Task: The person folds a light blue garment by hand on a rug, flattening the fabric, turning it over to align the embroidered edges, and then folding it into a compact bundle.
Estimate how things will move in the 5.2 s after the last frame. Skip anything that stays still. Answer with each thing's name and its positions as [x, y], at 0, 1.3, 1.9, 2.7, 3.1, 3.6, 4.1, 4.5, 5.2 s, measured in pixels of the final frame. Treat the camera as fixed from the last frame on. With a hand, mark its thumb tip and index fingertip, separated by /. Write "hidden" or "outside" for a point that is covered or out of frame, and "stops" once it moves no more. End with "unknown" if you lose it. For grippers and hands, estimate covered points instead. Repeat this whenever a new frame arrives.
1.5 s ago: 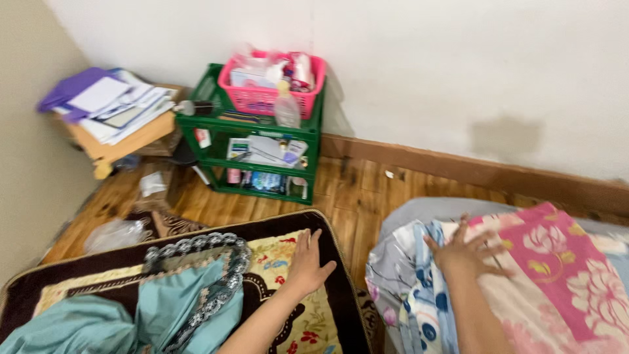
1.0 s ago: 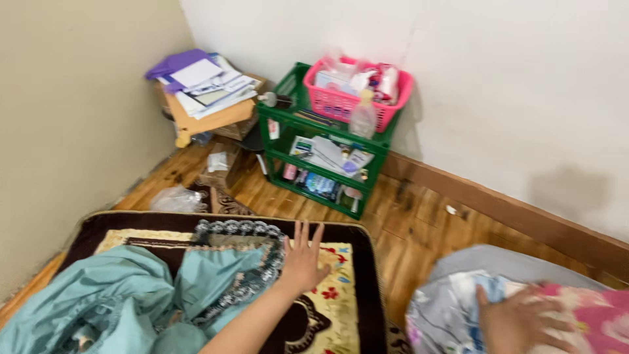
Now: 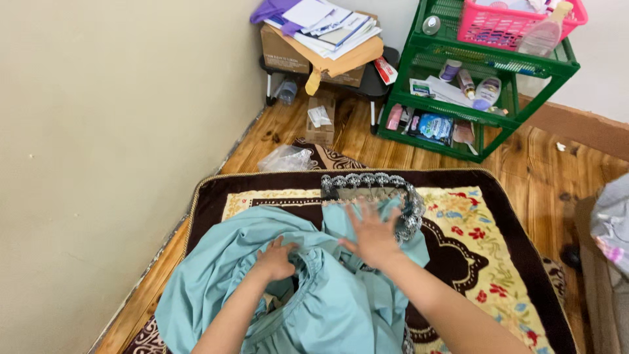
plain light blue skirt: [275, 295] [300, 335] outside [356, 315] [356, 320] [333, 322] [314, 323] [309, 319] [318, 316]
left hand: [291, 270]/[295, 244] [234, 197]/[235, 196] [305, 252]/[317, 244] [305, 271]/[307, 248] [304, 285]/[300, 268] [270, 242]/[268, 231] [254, 278]/[259, 272] [259, 297]/[256, 287] [292, 268]/[290, 263]
right hand: [340, 242]/[349, 204] [406, 262]/[395, 223] [374, 264]/[381, 252] [472, 209]/[482, 185] [539, 224]/[544, 218] [459, 243]/[456, 239] [420, 306]/[415, 297] [416, 295]/[421, 290] [391, 253]/[388, 249]

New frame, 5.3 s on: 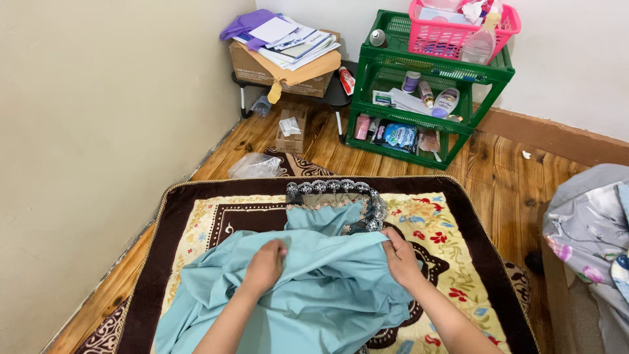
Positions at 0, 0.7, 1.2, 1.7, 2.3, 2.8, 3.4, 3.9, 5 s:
plain light blue skirt: [300, 290] [311, 275] [309, 275] [252, 134] [331, 223] [330, 229] [323, 231] [328, 235] [304, 136]
left hand: [283, 253]/[282, 253] [227, 237]/[230, 227] [239, 260]/[237, 233] [83, 109]/[62, 104] [241, 269]/[239, 259] [247, 255]/[235, 261] [240, 254]/[231, 265] [208, 266]/[212, 269] unknown
right hand: [383, 240]/[381, 236] [450, 228]/[450, 221] [408, 179]/[392, 189] [543, 104]/[529, 95] [460, 276]/[467, 264] [450, 255]/[463, 269] [447, 278]/[466, 275] [478, 274]/[480, 266] [541, 168]/[533, 157]

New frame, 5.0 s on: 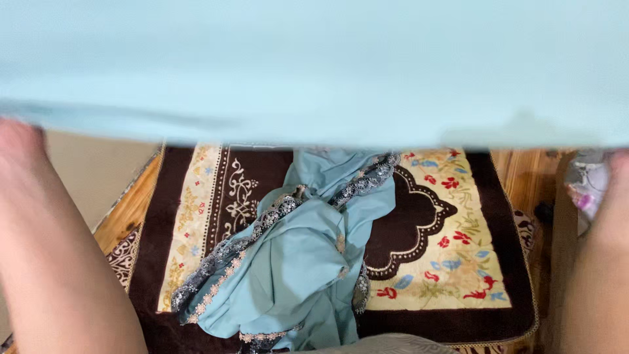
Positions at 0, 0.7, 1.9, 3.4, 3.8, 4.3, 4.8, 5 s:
plain light blue skirt: [324, 69] [345, 185] [354, 161] [342, 172] [331, 172] [312, 50] [335, 163] [322, 183]
right hand: [611, 118]/[602, 104] [553, 212]/[559, 215] [470, 112]/[459, 106] [487, 178]/[473, 185] [486, 123]/[476, 115] [566, 85]/[582, 61] [483, 186]/[473, 179] [517, 204]/[503, 204]

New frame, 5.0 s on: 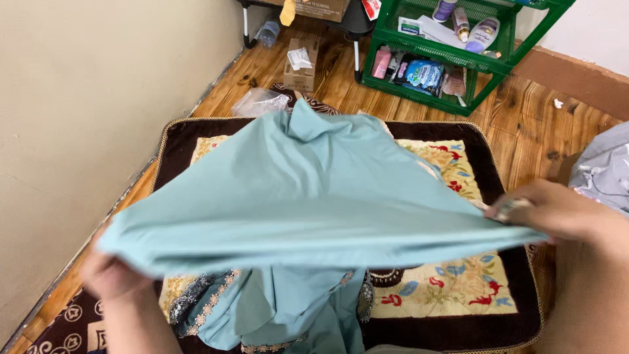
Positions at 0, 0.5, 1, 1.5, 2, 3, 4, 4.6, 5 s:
plain light blue skirt: [314, 197] [323, 180] [327, 183] [328, 185] [320, 153] [322, 216] [320, 220] [321, 221] [338, 210]
left hand: [113, 237]/[137, 228] [228, 138]/[227, 128] [295, 239]/[299, 200] [252, 231]/[261, 215] [172, 161]/[173, 148] [210, 246]/[221, 236] [267, 216]/[241, 204] [240, 231]/[232, 236] [281, 196]/[268, 189]
right hand: [504, 217]/[491, 217] [463, 148]/[459, 143] [365, 250]/[350, 202] [396, 243]/[380, 216] [450, 155]/[448, 135] [412, 237]/[397, 227] [370, 223]/[379, 192] [320, 241]/[327, 210] [350, 223]/[345, 210]

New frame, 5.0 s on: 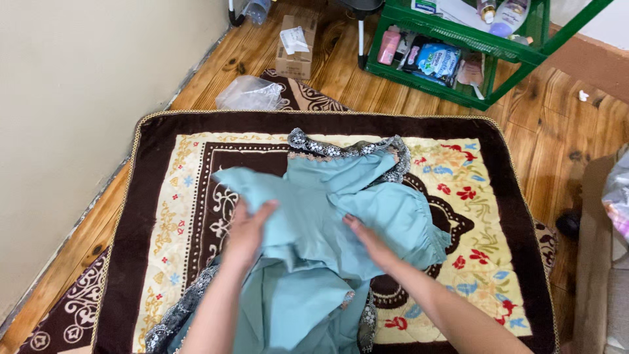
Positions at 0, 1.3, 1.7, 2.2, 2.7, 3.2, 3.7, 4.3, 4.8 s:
plain light blue skirt: [339, 224] [395, 222] [399, 234] [439, 240] [449, 249] [453, 279] stops
light blue garment with lace trim: [295, 300] [295, 300] [295, 300] [295, 300] [298, 264] [295, 270] [294, 253] [316, 247] [314, 247]
left hand: [275, 205]/[261, 194] [356, 258]/[331, 217] [348, 256]/[332, 215] [325, 254]/[303, 203] [313, 270]/[295, 218] [277, 217]/[282, 211] [230, 183]/[250, 177] [257, 196]/[239, 178] [304, 234]/[286, 233]
right hand: [351, 230]/[346, 213] [368, 232]/[382, 194] [385, 229]/[398, 205] [435, 225]/[470, 187] [382, 237]/[392, 205] [335, 266]/[341, 214] [346, 212]/[337, 202] [388, 193]/[403, 174] [351, 244]/[352, 189]

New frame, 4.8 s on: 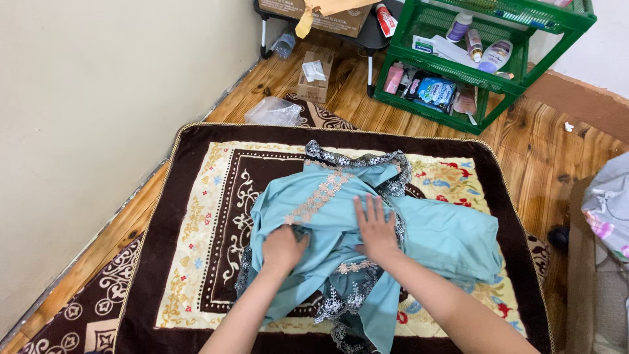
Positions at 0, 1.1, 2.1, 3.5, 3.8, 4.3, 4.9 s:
light blue garment with lace trim: [324, 236] [313, 239] [301, 239] [339, 202] [342, 210] [337, 216] [329, 222]
left hand: [311, 239]/[294, 239] [272, 245]/[267, 230] [250, 235]/[247, 223] [264, 194]/[270, 192] [243, 211]/[240, 196] [230, 207]/[222, 199] [326, 238]/[308, 194]
right hand: [354, 250]/[356, 198] [336, 250]/[331, 236] [350, 258]/[335, 239] [429, 171]/[427, 163] [469, 178]/[466, 177] [469, 194]/[474, 190] [346, 220]/[341, 207]

